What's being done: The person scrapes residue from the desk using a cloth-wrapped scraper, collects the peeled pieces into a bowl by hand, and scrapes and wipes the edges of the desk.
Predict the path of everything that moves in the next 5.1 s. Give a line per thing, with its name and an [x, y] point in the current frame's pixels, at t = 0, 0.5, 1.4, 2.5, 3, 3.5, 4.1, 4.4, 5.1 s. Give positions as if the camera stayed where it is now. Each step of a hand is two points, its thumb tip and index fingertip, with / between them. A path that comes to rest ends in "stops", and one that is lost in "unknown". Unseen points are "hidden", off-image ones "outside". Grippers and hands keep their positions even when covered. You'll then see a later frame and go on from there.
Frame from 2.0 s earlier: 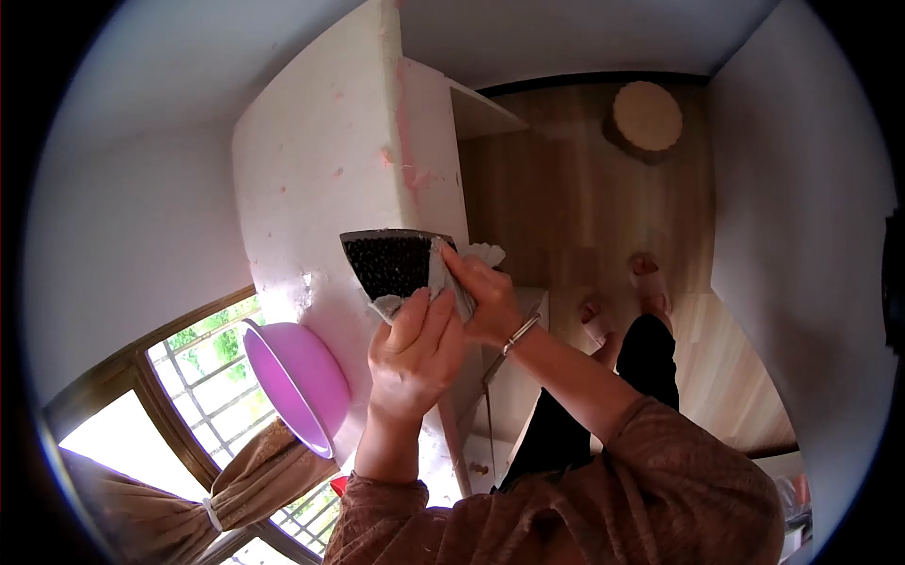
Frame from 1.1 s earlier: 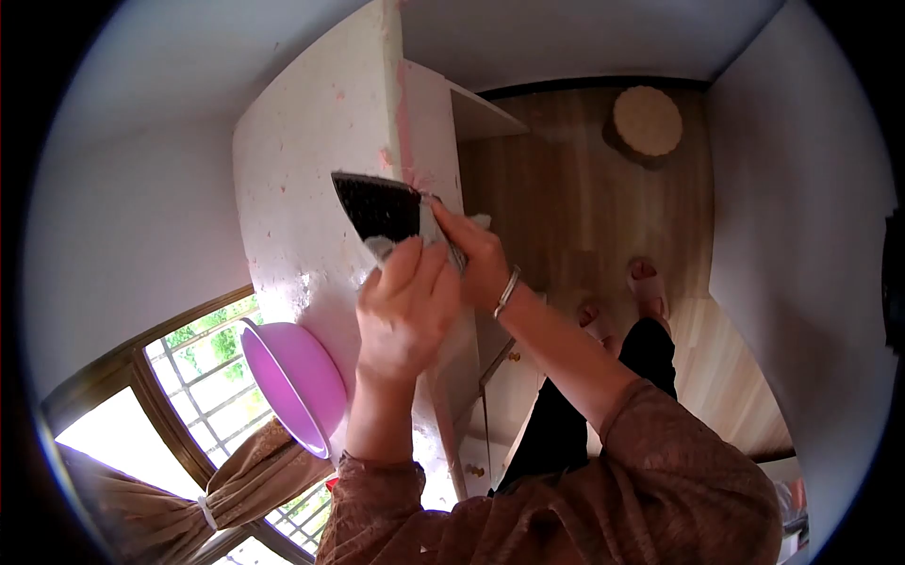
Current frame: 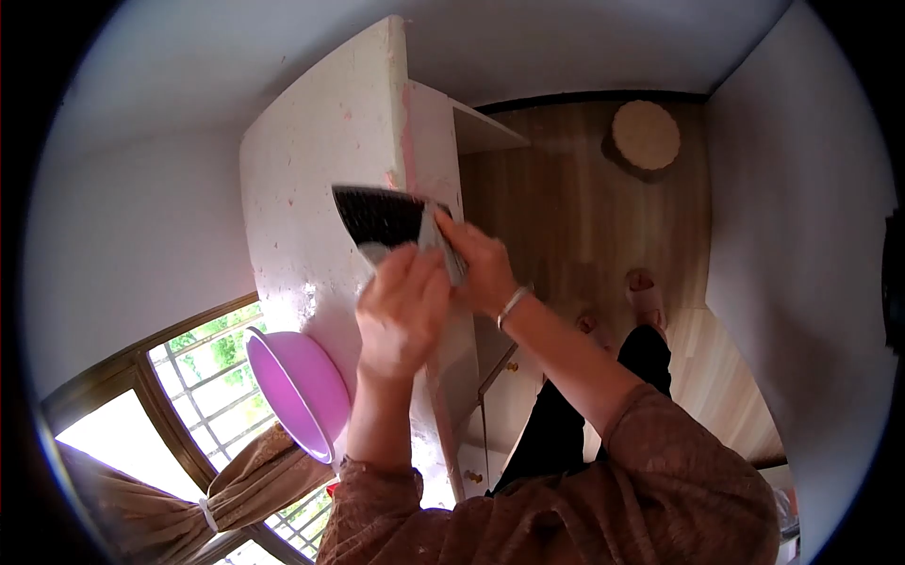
cloth-wrapped black cleaver scraper: [423, 234] [420, 207] [433, 234] [424, 233] [429, 205] [435, 211] [420, 180] [426, 218] [433, 208]
left hand: [434, 285]/[435, 279] [435, 264]/[434, 257] [439, 276]/[445, 266] [395, 243]/[402, 208] [409, 212]/[418, 191] [414, 209]/[418, 185] [397, 181]/[399, 154] [407, 219]/[410, 198] [419, 224]/[427, 199]
right hand: [446, 277]/[436, 205] [440, 253]/[433, 182] [444, 274]/[440, 206] [436, 262]/[431, 196] [437, 245]/[439, 176] [453, 254]/[444, 190] [438, 224]/[434, 157] [440, 256]/[438, 190] [435, 255]/[437, 191]

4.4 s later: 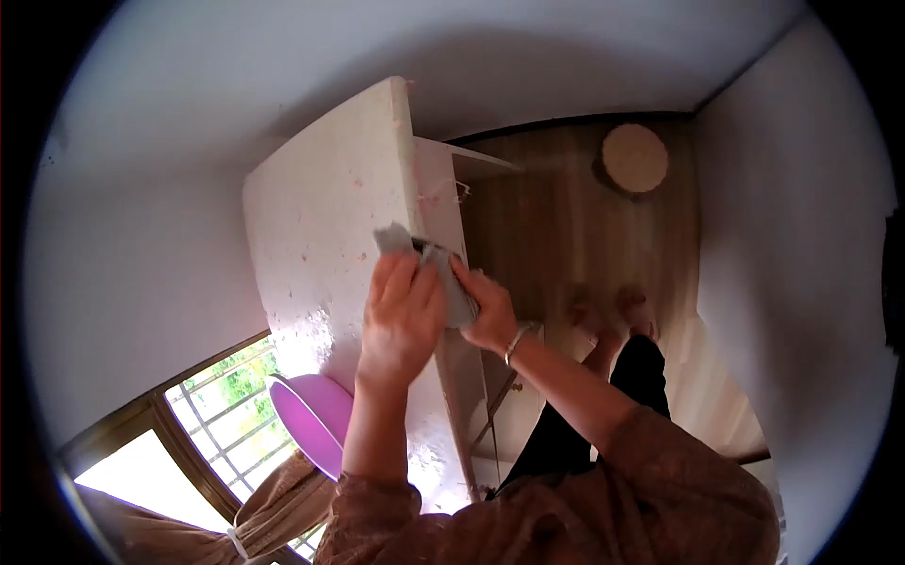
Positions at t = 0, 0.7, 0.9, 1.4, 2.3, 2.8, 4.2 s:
cloth-wrapped black cleaver scraper: [444, 285] [448, 274] [444, 257] [445, 259] [434, 196] [434, 188] [446, 267]
left hand: [431, 297]/[434, 279] [442, 299]/[447, 277] [442, 281]/[445, 263] [436, 280]/[441, 262] [425, 207]/[427, 191] [427, 200]/[425, 186] [442, 306]/[452, 282]
right hand: [454, 309]/[450, 254] [449, 308]/[449, 253] [448, 289]/[447, 231] [449, 292]/[444, 231] [442, 239]/[436, 176] [438, 235]/[438, 171] [451, 306]/[449, 244]

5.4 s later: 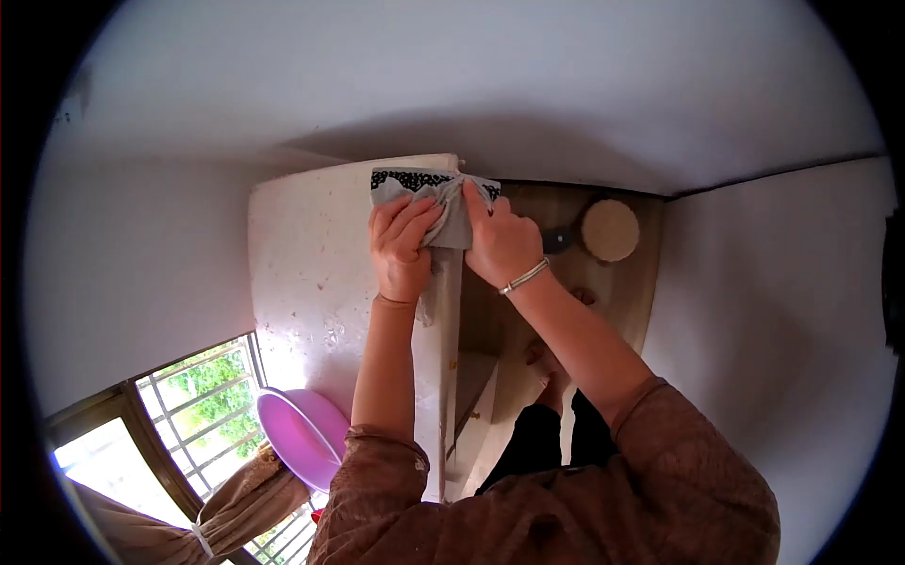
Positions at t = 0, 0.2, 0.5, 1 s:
cloth-wrapped black cleaver scraper: [445, 209] [452, 223] [457, 227] [439, 201]
left hand: [416, 234]/[436, 208] [428, 247]/[443, 225] [435, 247]/[446, 225] [408, 229]/[423, 200]
right hand: [481, 242]/[470, 187] [492, 258]/[479, 201] [485, 260]/[479, 204] [473, 220]/[459, 174]

